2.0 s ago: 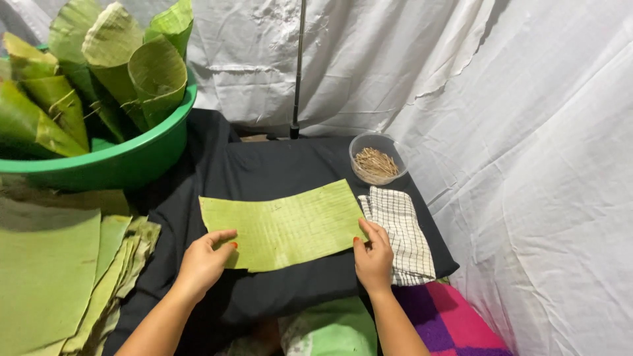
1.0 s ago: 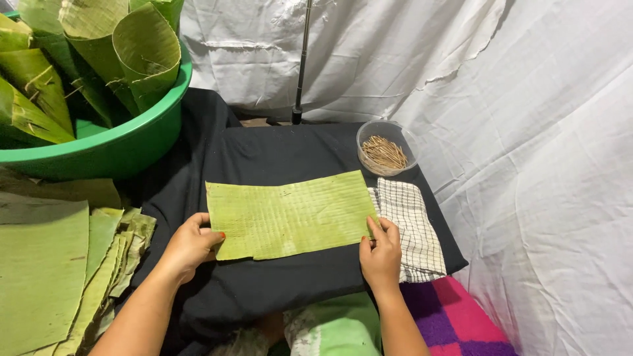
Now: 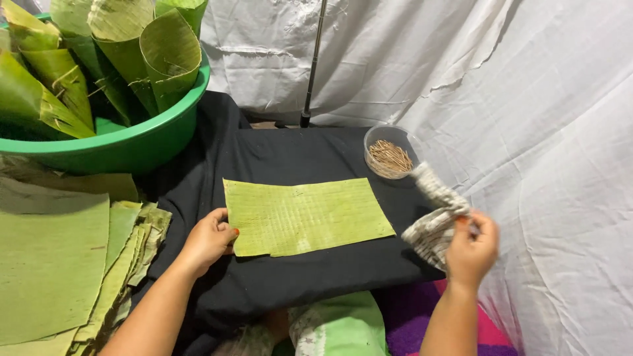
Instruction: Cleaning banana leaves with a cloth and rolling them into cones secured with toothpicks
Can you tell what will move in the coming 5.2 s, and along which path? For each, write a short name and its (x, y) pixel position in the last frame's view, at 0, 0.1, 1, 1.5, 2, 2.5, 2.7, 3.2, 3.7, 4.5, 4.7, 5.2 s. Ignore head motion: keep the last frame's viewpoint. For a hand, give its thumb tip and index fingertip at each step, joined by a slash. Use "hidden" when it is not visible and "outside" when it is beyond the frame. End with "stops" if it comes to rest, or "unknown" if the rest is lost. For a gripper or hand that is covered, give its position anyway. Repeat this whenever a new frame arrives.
rectangular green banana leaf: (306, 218) (305, 217) (317, 213) (305, 218) (320, 215) (303, 218) (304, 220) (303, 217) (298, 222) (306, 219) stops
white checkered cloth: (439, 218) (437, 204) (282, 221) (365, 208) (298, 215) (362, 204) (351, 210) (348, 221) (315, 216) (360, 219) (300, 231) (368, 225)
right hand: (459, 215)/(467, 217) (455, 204)/(459, 208) (260, 242)/(258, 215) (347, 210)/(339, 193) (271, 221)/(265, 202) (346, 197)/(341, 184) (342, 196)/(336, 189) (326, 220)/(330, 200) (304, 205)/(304, 196) (345, 196)/(350, 196) (285, 216)/(289, 208) (358, 210)/(359, 205)

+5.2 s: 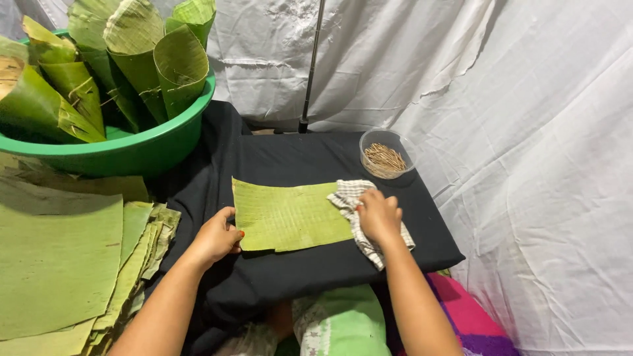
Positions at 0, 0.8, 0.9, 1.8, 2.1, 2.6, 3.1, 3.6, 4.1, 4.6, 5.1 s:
rectangular green banana leaf: (309, 216) (311, 218) (312, 218) (304, 218) (296, 215) (305, 217) (292, 216) (306, 218) stops
white checkered cloth: (369, 221) (308, 222) (308, 222) (246, 214) (322, 218) (235, 204) (316, 216) (232, 212) (294, 205) (233, 210) (173, 185)
left hand: (239, 234)/(234, 213) (244, 226)/(239, 199) (287, 227)/(285, 207) (263, 209)/(258, 193) (350, 232)/(341, 212) (260, 206)/(252, 192) (346, 231)/(343, 214) (254, 212)/(253, 204) (325, 213)/(316, 196) (253, 219)/(253, 201) (165, 199)/(163, 163)
right hand: (359, 207)/(359, 203) (355, 218)/(357, 201) stops

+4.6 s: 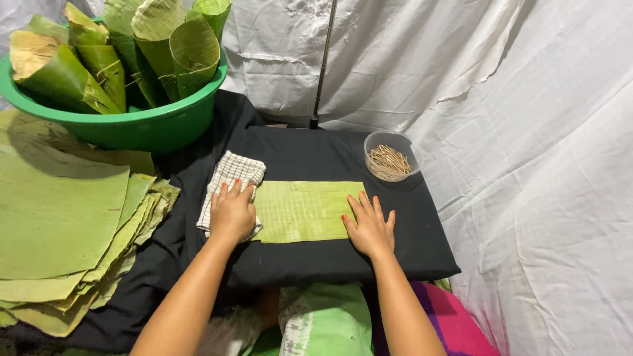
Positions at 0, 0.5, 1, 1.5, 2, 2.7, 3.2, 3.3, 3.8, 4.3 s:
white checkered cloth: (231, 195) (171, 164) (157, 196) (160, 202) (160, 202) (160, 202) (160, 202) (160, 202) (165, 194) (239, 159)
left hand: (248, 205)/(251, 189) (158, 174)/(160, 140) (208, 211)/(216, 190) (233, 231)/(242, 225) (220, 203)/(231, 202) (237, 186)/(239, 190) (235, 188)/(233, 178) (219, 186)/(215, 182) (169, 224)/(174, 211) (226, 169)/(227, 148)
right hand: (345, 215)/(351, 199) (346, 216)/(351, 199) (349, 213)/(353, 198) (388, 231)/(379, 214) (377, 247)/(375, 228) (374, 176)/(378, 162) (351, 205)/(346, 197) stops

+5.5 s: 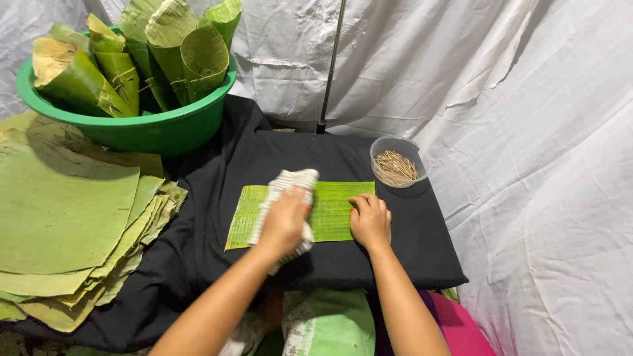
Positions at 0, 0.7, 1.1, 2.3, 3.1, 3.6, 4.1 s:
rectangular green banana leaf: (312, 213) (305, 211) (295, 214) stops
white checkered cloth: (287, 213) (237, 215) (318, 216) (304, 217) (300, 217) (303, 222) (308, 220)
left hand: (303, 204)/(305, 192) (249, 216)/(255, 203) (342, 230)/(346, 211) (334, 229)/(331, 210) (332, 210)/(318, 185) (265, 220)/(260, 202) (265, 220)/(260, 202)
right hand: (354, 211)/(351, 204) (355, 212)/(351, 204) (353, 211)/(353, 203) (352, 211)/(350, 203) (353, 211)/(350, 204) (352, 207)/(351, 201) (280, 220)/(290, 201)

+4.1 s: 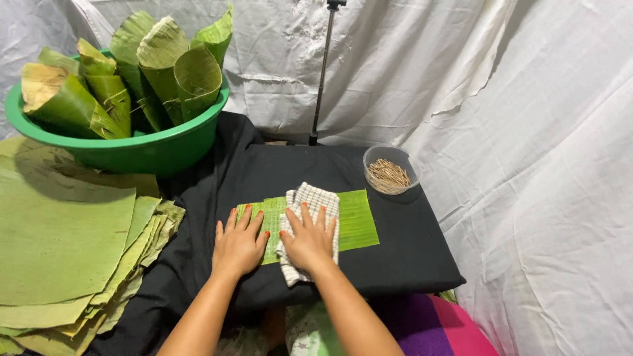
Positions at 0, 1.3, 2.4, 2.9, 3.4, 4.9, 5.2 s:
white checkered cloth: (309, 230) (355, 210) (366, 219) (315, 216) (349, 216) (416, 236) (416, 236)
left hand: (266, 232)/(260, 215) (265, 232)/(260, 216) (266, 233)/(260, 216) (264, 232)/(260, 215) (266, 232)/(260, 214) (265, 234)/(260, 216) (288, 263)/(272, 221)
right hand: (282, 232)/(290, 212) (337, 213)/(331, 197) (360, 215)/(362, 215) (294, 226)/(291, 207) (355, 212)/(351, 201) (373, 232)/(371, 220) (376, 230)/(371, 218)

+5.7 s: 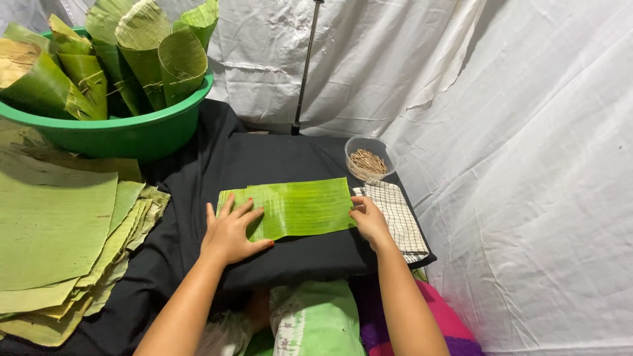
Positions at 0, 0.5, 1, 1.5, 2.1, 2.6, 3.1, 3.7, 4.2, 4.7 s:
rectangular green banana leaf: (287, 210) (284, 206) (293, 214) (288, 208) (283, 197) (279, 198) (285, 203) (295, 202) (296, 197) (291, 181)
left hand: (272, 242)/(262, 212) (259, 234)/(263, 227) (220, 200)/(230, 195) (227, 189)/(222, 182) (216, 186)/(210, 175) (249, 194)/(240, 182) (246, 195)/(264, 171) (273, 208)/(282, 184) (289, 232)/(288, 227) (262, 200)/(267, 192)
right hand: (350, 215)/(350, 201) (354, 215)/(345, 211) (366, 186)/(366, 180) (341, 185)/(341, 183) (344, 188)/(344, 182) (335, 199)/(334, 193) (344, 178)/(331, 175) (330, 163)/(295, 180) (307, 193)/(301, 184) (311, 194)/(301, 185)

